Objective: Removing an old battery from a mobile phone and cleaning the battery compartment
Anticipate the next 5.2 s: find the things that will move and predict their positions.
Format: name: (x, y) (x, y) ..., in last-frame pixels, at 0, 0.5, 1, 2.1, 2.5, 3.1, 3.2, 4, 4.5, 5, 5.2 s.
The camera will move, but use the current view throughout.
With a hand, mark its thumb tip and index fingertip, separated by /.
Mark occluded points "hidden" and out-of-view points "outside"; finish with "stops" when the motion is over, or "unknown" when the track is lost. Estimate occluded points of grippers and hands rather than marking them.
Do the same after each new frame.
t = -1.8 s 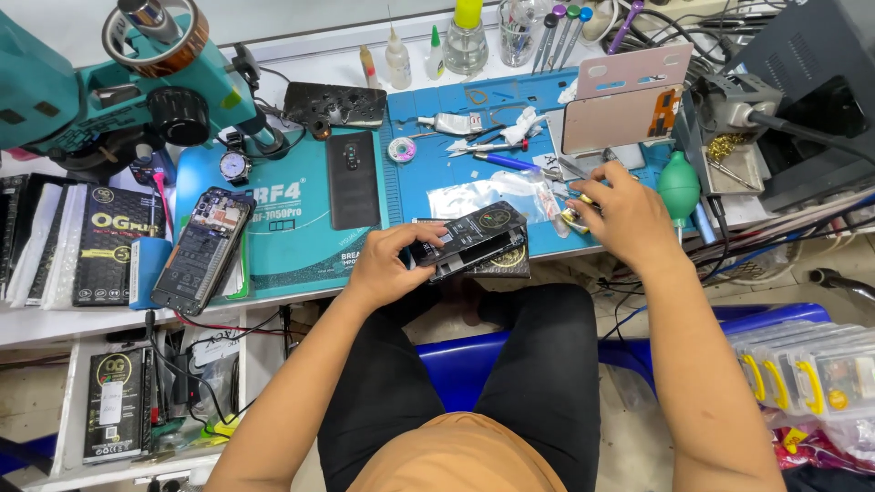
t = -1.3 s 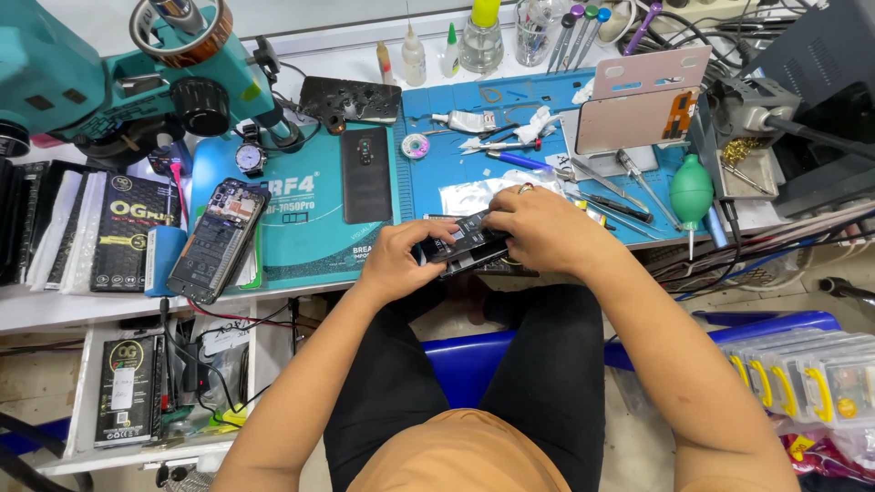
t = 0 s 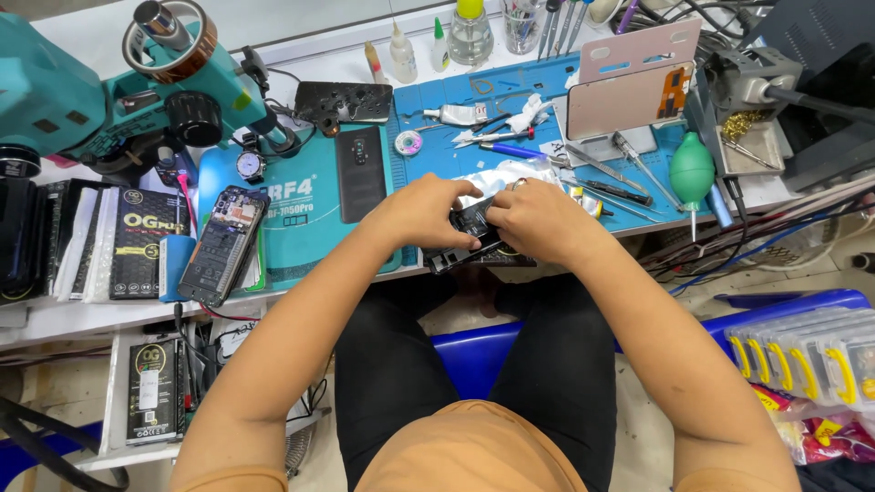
yellow glue tube: (588, 204) (588, 204) (588, 204) (575, 210) (605, 198) (484, 263) (471, 261) (440, 245) stops
opened black phone frame: (462, 246) (464, 245) (463, 245) (477, 236) (476, 235) stops
phone screen panel: (474, 220) (476, 219) (475, 218) (484, 203) stops
left hand: (476, 245)/(479, 198) (476, 249)/(478, 196) (476, 249)/(477, 192) (474, 228)/(474, 185) (472, 227)/(474, 185) (470, 225)/(472, 185) stops
right hand: (503, 228)/(499, 220) (496, 228)/(498, 228) (494, 230)/(497, 227) (585, 226)/(585, 198) (611, 204)/(610, 194) (476, 266)/(484, 258) (464, 264)/(469, 257) (440, 252)/(446, 245) stops

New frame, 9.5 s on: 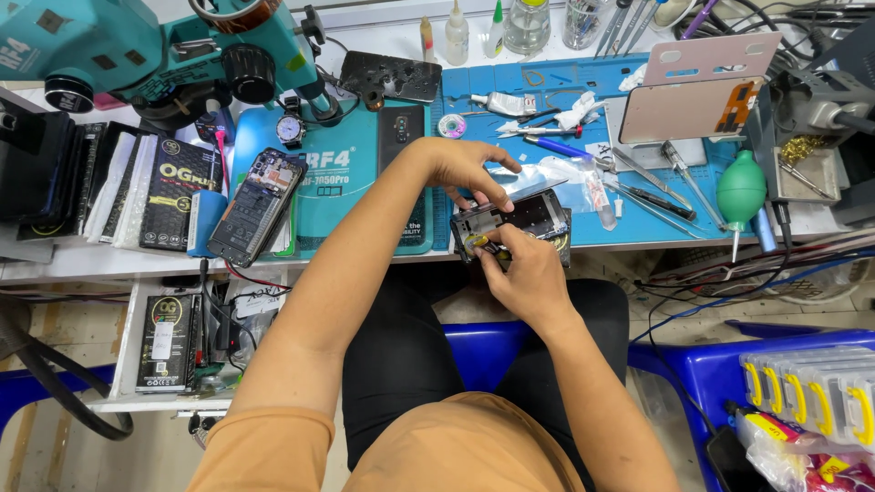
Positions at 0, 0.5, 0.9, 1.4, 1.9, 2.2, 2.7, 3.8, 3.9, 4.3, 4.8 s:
yellow glue tube: (487, 245) (488, 246) (488, 247) (489, 250) (489, 251) (489, 253) (490, 253) (494, 249) (490, 239) (480, 232) (477, 229)
right hand: (482, 253)/(487, 245) (483, 257)/(488, 247) (484, 259)/(488, 250) (485, 261)/(488, 251) (484, 262)/(489, 252) (486, 265)/(489, 254) (487, 266)/(490, 256) (492, 257)/(494, 251) (487, 246)/(493, 241) (472, 237)/(481, 232) (471, 236)/(479, 229)

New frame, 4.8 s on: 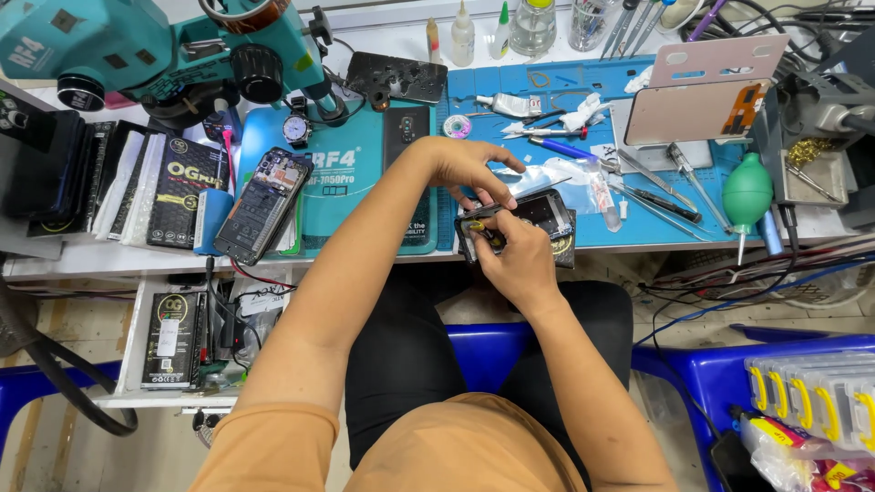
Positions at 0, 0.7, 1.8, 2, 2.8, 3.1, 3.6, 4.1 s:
yellow glue tube: (483, 230) (482, 229) (483, 230) (483, 230) (514, 242) (561, 285) (676, 247) (602, 199)
right hand: (476, 236)/(484, 230) (475, 236)/(482, 230) (476, 238)/(483, 230) (475, 238)/(482, 230) (506, 252)/(511, 240) (559, 292)/(558, 278) (668, 246)/(685, 236) (592, 196)/(610, 195)

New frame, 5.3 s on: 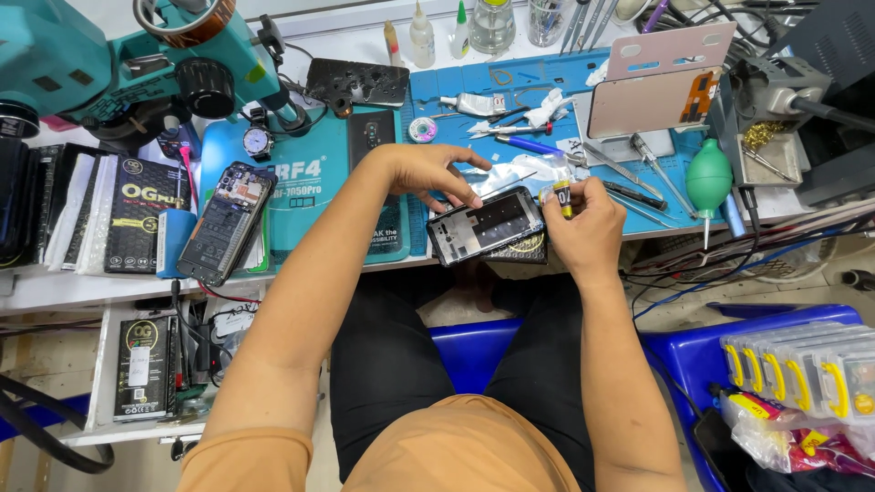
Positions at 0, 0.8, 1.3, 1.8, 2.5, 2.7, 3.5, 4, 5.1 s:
right hand: (554, 196)/(566, 196) (555, 196)/(567, 196) (554, 194)/(566, 194) (552, 191)/(564, 191) (547, 189)/(560, 188) (546, 189)/(558, 187) (544, 201)/(556, 194) (542, 199)/(551, 194) (538, 202)/(546, 197)

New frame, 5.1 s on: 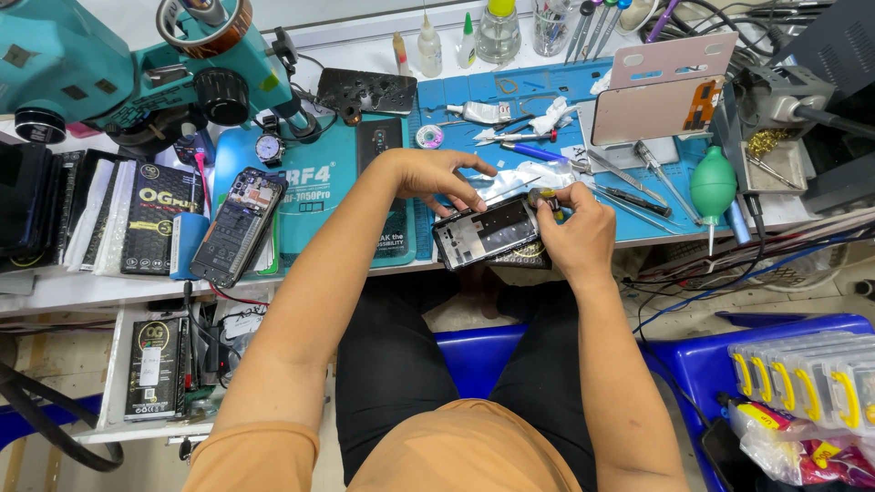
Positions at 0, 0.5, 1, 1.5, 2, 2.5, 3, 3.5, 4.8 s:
yellow glue tube: (552, 204) (549, 204) (546, 205) (543, 205) (540, 206) (535, 208) (529, 208) (524, 210) (513, 215)
right hand: (543, 206)/(551, 201) (541, 208)/(548, 203) (538, 208)/(550, 203) (535, 210)/(547, 205) (531, 211)/(544, 206) (524, 211)/(539, 206) (519, 213)/(532, 209) (513, 214)/(528, 210) (503, 218)/(518, 214)

